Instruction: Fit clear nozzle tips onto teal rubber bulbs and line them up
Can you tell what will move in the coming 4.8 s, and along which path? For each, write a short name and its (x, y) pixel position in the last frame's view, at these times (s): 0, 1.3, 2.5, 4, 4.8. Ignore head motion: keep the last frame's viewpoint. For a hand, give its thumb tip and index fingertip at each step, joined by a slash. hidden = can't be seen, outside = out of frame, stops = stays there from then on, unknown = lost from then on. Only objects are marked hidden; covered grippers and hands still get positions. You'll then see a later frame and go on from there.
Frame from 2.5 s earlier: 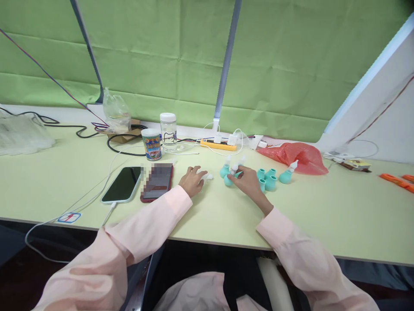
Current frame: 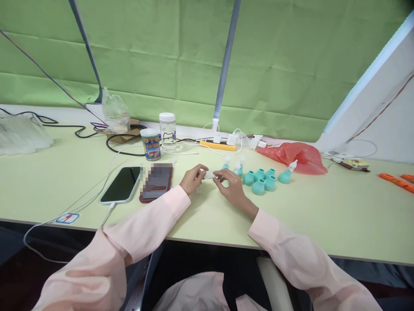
teal rubber bulb: (248, 178) (248, 178) (248, 178) (248, 179) (218, 186)
left hand: (206, 172)/(209, 171) (212, 183)/(215, 180) (212, 175)/(212, 177) (211, 175)/(210, 175) (210, 176)/(211, 172)
right hand: (216, 179)/(213, 176) (215, 182)/(210, 177) (214, 184)/(212, 177) (252, 176)/(253, 172) (221, 182)/(221, 176)

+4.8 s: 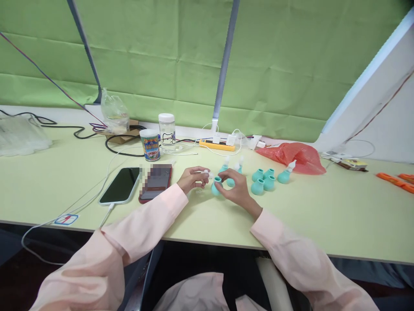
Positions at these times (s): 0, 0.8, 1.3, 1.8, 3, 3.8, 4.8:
teal rubber bulb: (217, 186) (221, 184) (221, 186) (221, 187) (224, 189) (221, 188) (222, 195)
clear plastic nozzle collar: (208, 175) (211, 180) (209, 180) (211, 182) (227, 179) (217, 185) (214, 187)
left hand: (209, 176)/(210, 172) (212, 180)/(211, 179) (214, 183)/(212, 181) (214, 188)/(215, 183) (200, 186)/(201, 181) (212, 180)/(211, 176) (207, 177)/(204, 179)
right hand: (220, 182)/(220, 176) (217, 187)/(219, 187) (219, 189)/(222, 189) (214, 196)/(218, 196) (216, 189)/(215, 191) (219, 190)/(221, 193) (211, 190)/(212, 193)

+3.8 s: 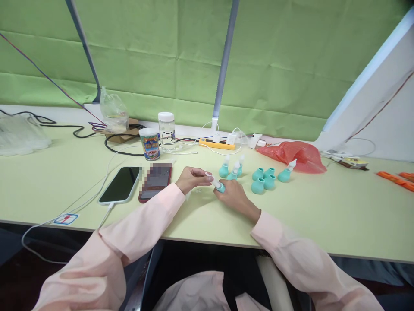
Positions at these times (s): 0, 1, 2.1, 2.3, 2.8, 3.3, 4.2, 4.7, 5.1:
clear plastic nozzle collar: (217, 184) (214, 186) (220, 175) stops
translucent white nozzle tip: (213, 180) (210, 181) (220, 171) (223, 168) stops
left hand: (212, 179)/(211, 176) (207, 177)/(204, 179) (199, 178)/(200, 176) (195, 176)/(199, 172) (197, 174)/(201, 165) (195, 194)/(189, 186) (201, 186)/(207, 180) (206, 187)/(210, 177) (206, 186)/(209, 175)
right hand: (218, 189)/(221, 193) (211, 190)/(212, 193) (217, 180)/(216, 176) (218, 179)/(220, 168) (214, 190)/(212, 180) (205, 198)/(201, 198) (211, 191)/(206, 193) (217, 183)/(216, 180) (217, 184)/(214, 180)

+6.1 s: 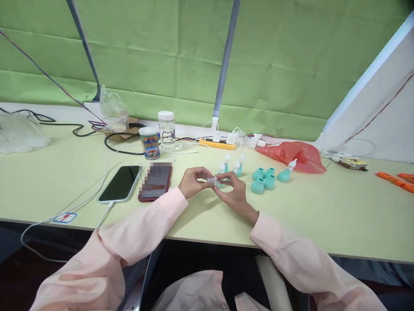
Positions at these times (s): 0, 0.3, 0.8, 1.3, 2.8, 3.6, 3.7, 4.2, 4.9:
teal rubber bulb: (257, 186) (257, 186) (257, 186) (257, 186) (257, 186) (257, 186) (254, 188) (222, 201) (204, 189)
clear plastic nozzle collar: (213, 181) (214, 180) (212, 180) (211, 177) (265, 150) (255, 161) (257, 158) (238, 166) (221, 185)
left hand: (215, 185)/(211, 178) (216, 184)/(212, 179) (216, 186)/(217, 178) (215, 184)/(216, 175) (212, 188)/(216, 179) (221, 205)/(224, 201) (223, 206)/(225, 200) (228, 206)/(226, 188) (210, 186)/(215, 182)
right hand: (215, 186)/(219, 179) (216, 185)/(222, 176) (218, 185)/(217, 179) (216, 184)/(216, 179) (262, 154)/(267, 152) (251, 161)/(258, 160) (253, 159)/(260, 158) (237, 171)/(233, 171) (226, 192)/(226, 185)

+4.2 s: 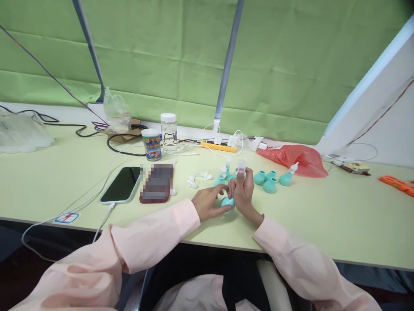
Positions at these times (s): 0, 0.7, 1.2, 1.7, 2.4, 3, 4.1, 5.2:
teal rubber bulb: (227, 203) (208, 190) (208, 187) (212, 196) (216, 194) (219, 197) (221, 187) (225, 195)
clear plastic nozzle collar: (241, 168) (224, 187) (224, 189) (226, 200) (227, 196) hidden (231, 181) (219, 187)
left hand: (231, 209)/(229, 190) (212, 188)/(217, 184) (220, 194)/(217, 186) (222, 204)/(221, 194) (227, 202)/(223, 192) (225, 200)/(223, 190) (202, 176)/(200, 171) (209, 177)/(207, 172)
right hand: (240, 173)/(236, 174) (229, 194)/(229, 187) (225, 195)/(224, 193) (224, 188)/(226, 201) (229, 185)/(228, 193) (225, 183)/(226, 191) (223, 184)/(225, 183) (220, 194)/(219, 196)

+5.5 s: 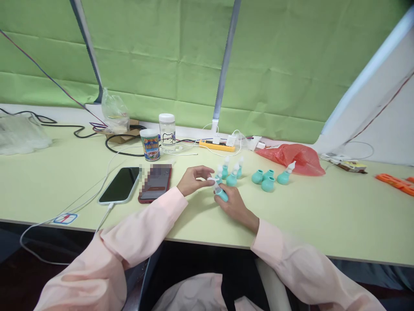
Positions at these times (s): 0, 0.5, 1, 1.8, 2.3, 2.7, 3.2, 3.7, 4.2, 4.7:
teal rubber bulb: (223, 195) (223, 193) (222, 195) (224, 206) (234, 203) (238, 204) (235, 209) (235, 205) (240, 181) (243, 177)
clear plastic nozzle collar: (217, 188) (217, 186) (217, 188) (216, 190) (218, 191) (220, 195) (217, 203) (218, 196) (238, 172) (247, 169)
translucent white nozzle tip: (213, 179) (212, 177) (213, 182) (212, 184) (214, 187) (214, 190) (211, 197) (213, 190) (237, 167) (248, 164)
left hand: (214, 183)/(213, 174) (210, 175)/(209, 173) (213, 179)/(209, 178) (212, 180)/(214, 178) (214, 184)/(216, 185) (214, 194)/(218, 189) (209, 202)/(216, 195) (213, 195)/(218, 188) (198, 172)/(199, 171) (192, 186)/(192, 180)
right hand: (218, 196)/(220, 198) (218, 194)/(220, 196) (214, 191)/(218, 196) (214, 190)/(217, 202) (220, 190)/(224, 203) (222, 193)/(228, 205) (218, 200)/(224, 211) (219, 193)/(222, 204) (234, 177)/(236, 177) (243, 168)/(247, 169)

